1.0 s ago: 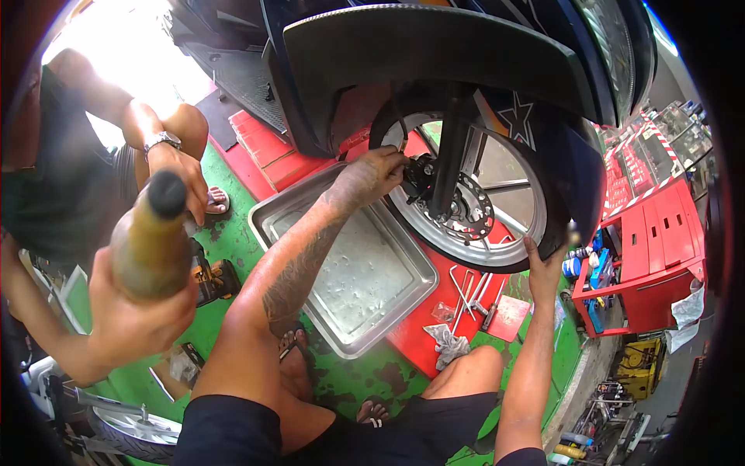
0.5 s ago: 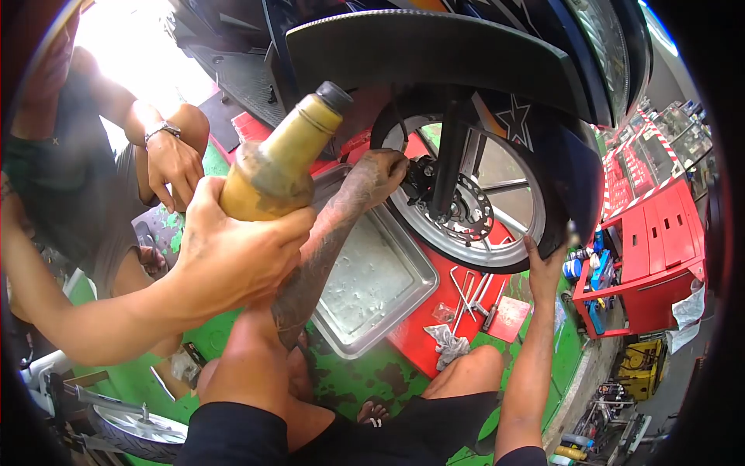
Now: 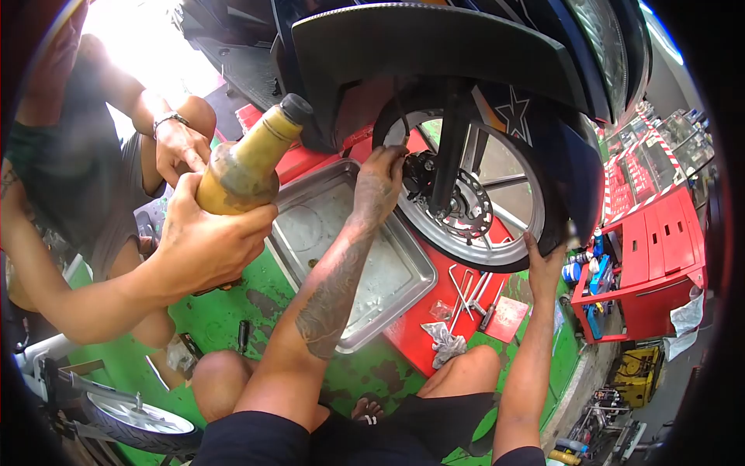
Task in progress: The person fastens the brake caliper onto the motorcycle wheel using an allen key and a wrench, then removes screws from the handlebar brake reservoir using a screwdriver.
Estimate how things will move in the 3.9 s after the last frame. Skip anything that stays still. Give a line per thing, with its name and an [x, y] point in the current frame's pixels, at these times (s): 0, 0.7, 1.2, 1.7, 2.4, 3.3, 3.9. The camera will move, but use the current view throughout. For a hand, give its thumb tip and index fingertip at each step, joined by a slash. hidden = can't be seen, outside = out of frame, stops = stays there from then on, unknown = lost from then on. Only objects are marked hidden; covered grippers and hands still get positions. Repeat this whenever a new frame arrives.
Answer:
crumpled grey-white rag: [445, 344] [445, 344] [445, 344] [457, 344] [433, 335] [429, 333] [425, 329]
left hand: [402, 158]/[405, 149] [405, 173]/[409, 158] [404, 175]/[398, 170] [451, 353]/[457, 344] [424, 352]/[426, 345] [417, 349]/[425, 338] [254, 331]/[237, 319]
right hand: [527, 233]/[564, 218] [529, 233]/[564, 217] [528, 233]/[560, 216] [530, 255]/[569, 241] [501, 317]/[505, 316] [505, 305]/[520, 294] [506, 309]/[521, 296]

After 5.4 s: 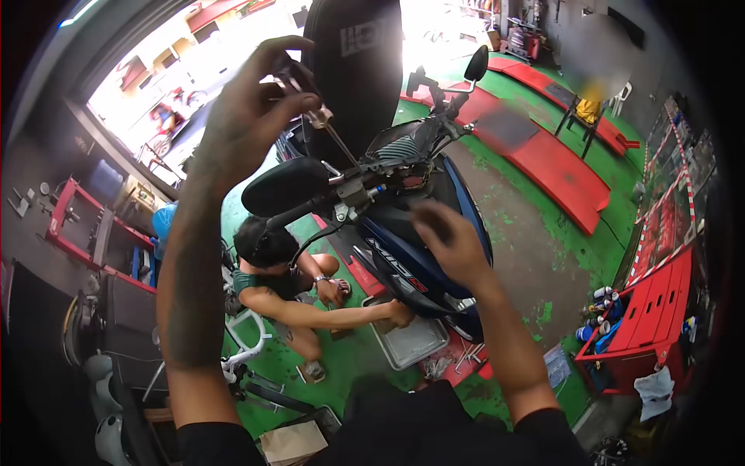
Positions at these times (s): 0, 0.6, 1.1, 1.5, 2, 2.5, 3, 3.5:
black-handled screwdriver: [319, 115] [308, 112] [304, 112] [302, 108] [311, 110] [300, 116] [280, 113] [280, 127]
left hand: [309, 96]/[310, 49] [317, 107]/[324, 71] [304, 109]/[322, 72] [321, 101]/[324, 75] [324, 97]/[331, 74] [319, 97]/[320, 72] [296, 83]/[306, 55] [280, 109]/[286, 79]
right hand: [421, 227]/[417, 207] [351, 168]/[347, 158] [350, 170]/[349, 163] [341, 160]/[340, 155] [336, 160]/[337, 153] [337, 198]/[356, 180] stops

